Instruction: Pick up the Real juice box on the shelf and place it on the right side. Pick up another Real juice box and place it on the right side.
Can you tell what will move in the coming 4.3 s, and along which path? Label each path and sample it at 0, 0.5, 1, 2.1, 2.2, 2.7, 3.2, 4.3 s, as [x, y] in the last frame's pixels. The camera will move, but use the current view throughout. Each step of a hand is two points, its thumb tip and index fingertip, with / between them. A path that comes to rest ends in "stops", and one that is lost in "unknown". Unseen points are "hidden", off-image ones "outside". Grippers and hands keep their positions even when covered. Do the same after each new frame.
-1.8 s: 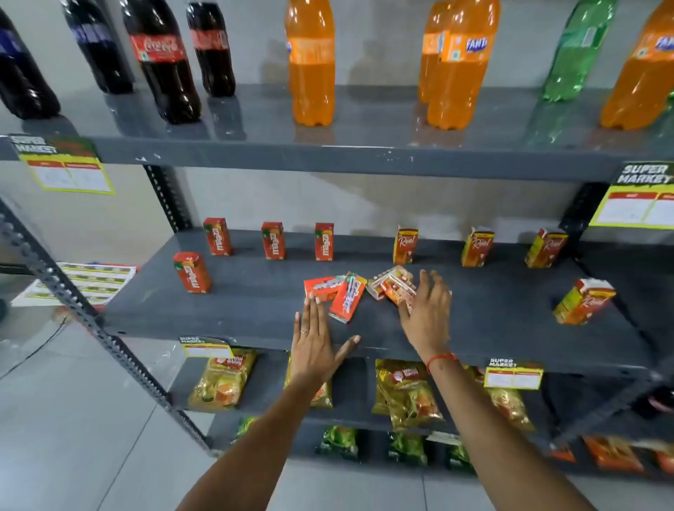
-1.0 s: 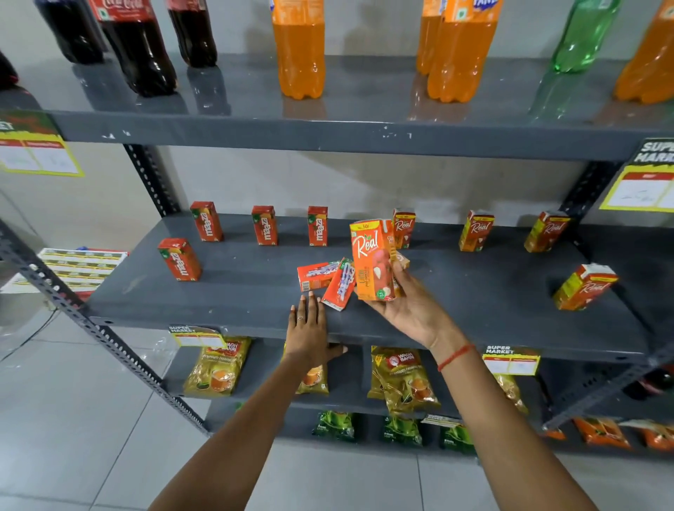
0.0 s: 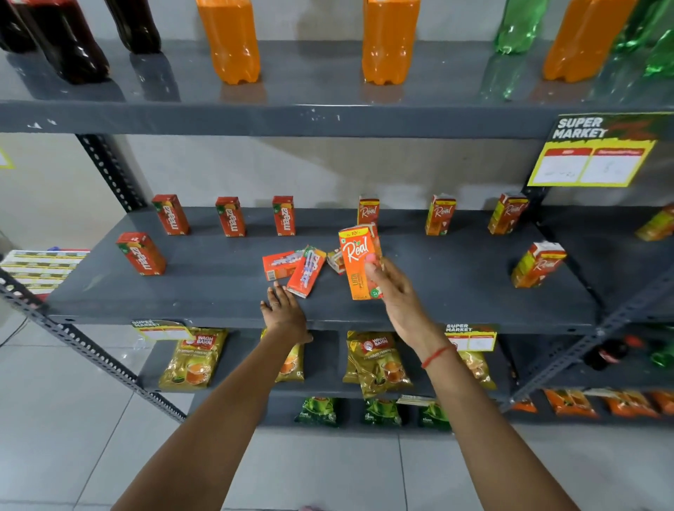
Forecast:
orange Real juice box: [361, 261] [445, 262] [451, 260] [463, 261] stops
orange Real juice box: [337, 259] [337, 259] [337, 259] [337, 259] [337, 259] [345, 254] [352, 244] [308, 205]
left hand: [312, 335]/[283, 288] [310, 325]/[287, 289] [310, 326]/[287, 289] [310, 330]/[288, 291] [298, 338]/[284, 296] [284, 337]/[273, 290] [285, 337]/[274, 289] [285, 322]/[272, 277]
right hand: [369, 261]/[356, 253] [448, 266]/[450, 258] [429, 274]/[455, 269] [443, 268]/[484, 266] [428, 265]/[461, 260] [339, 235]/[365, 246] [347, 233]/[363, 238] [316, 196]/[285, 187]

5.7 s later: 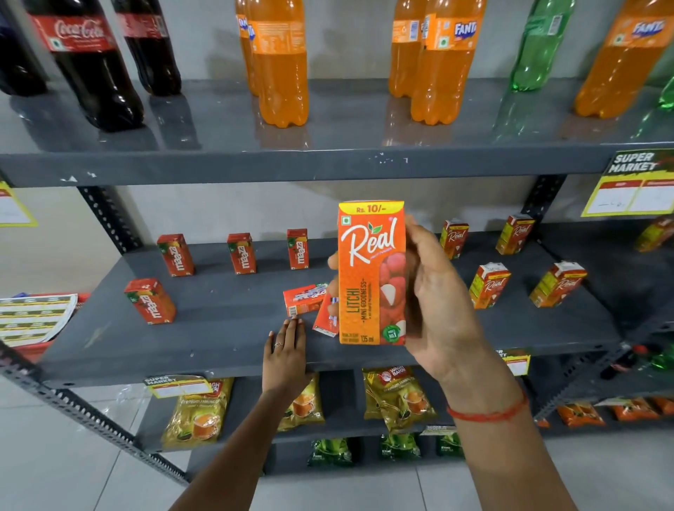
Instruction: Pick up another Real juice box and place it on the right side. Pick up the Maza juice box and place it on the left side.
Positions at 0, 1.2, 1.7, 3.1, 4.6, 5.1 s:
orange Real juice box: [372, 273] [412, 290] stops
red Maaza juice box: [327, 315] [327, 315] [348, 316] [271, 282] [228, 297] [228, 297]
red Maaza juice box: [305, 299] [305, 299] [305, 299] hidden [300, 305] [274, 280]
left hand: [316, 367]/[300, 323] [311, 371]/[299, 323] [311, 373]/[298, 324] [250, 388]/[235, 336] [282, 375]/[264, 321] [277, 377]/[264, 325]
right hand: [406, 225]/[350, 232] [409, 294]/[431, 277] [337, 302]/[355, 312] [274, 259]/[269, 257] [287, 284]/[315, 281] [283, 266]/[260, 248]

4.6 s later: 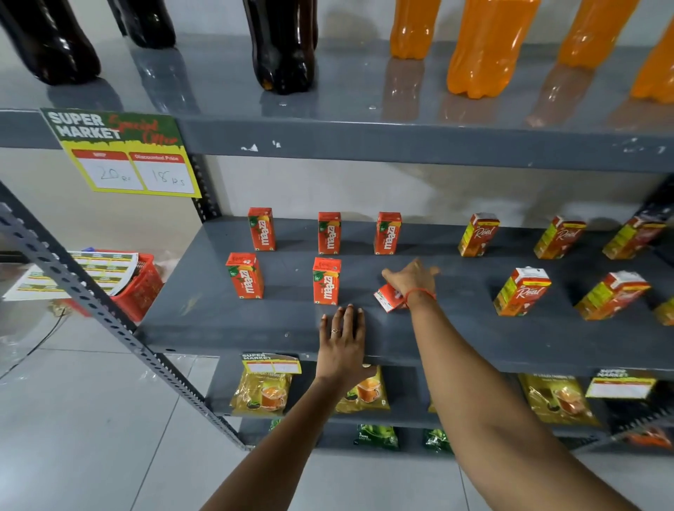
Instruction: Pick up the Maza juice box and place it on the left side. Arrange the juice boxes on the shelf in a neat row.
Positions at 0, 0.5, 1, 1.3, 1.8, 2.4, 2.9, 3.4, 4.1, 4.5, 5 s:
red Maaza juice box: [392, 295] [432, 278] [446, 297] [407, 286] [394, 280] stops
left hand: [376, 366]/[359, 309] [368, 367]/[357, 312] [366, 375]/[356, 320] [371, 363]/[360, 310] [394, 358]/[365, 305] [345, 295]/[317, 287] [360, 291]/[307, 270] [549, 325]/[490, 283] [531, 308]/[498, 297] [533, 308]/[496, 296] [541, 316]/[497, 295]
right hand: [381, 271]/[407, 271] [450, 263]/[404, 238] [482, 272]/[420, 258] [415, 268]/[411, 259] [399, 268]/[398, 261] [375, 295]/[397, 286] [404, 287]/[431, 270] [580, 322]/[621, 309] [586, 307]/[608, 304] [582, 308]/[603, 304] [570, 317]/[608, 302]

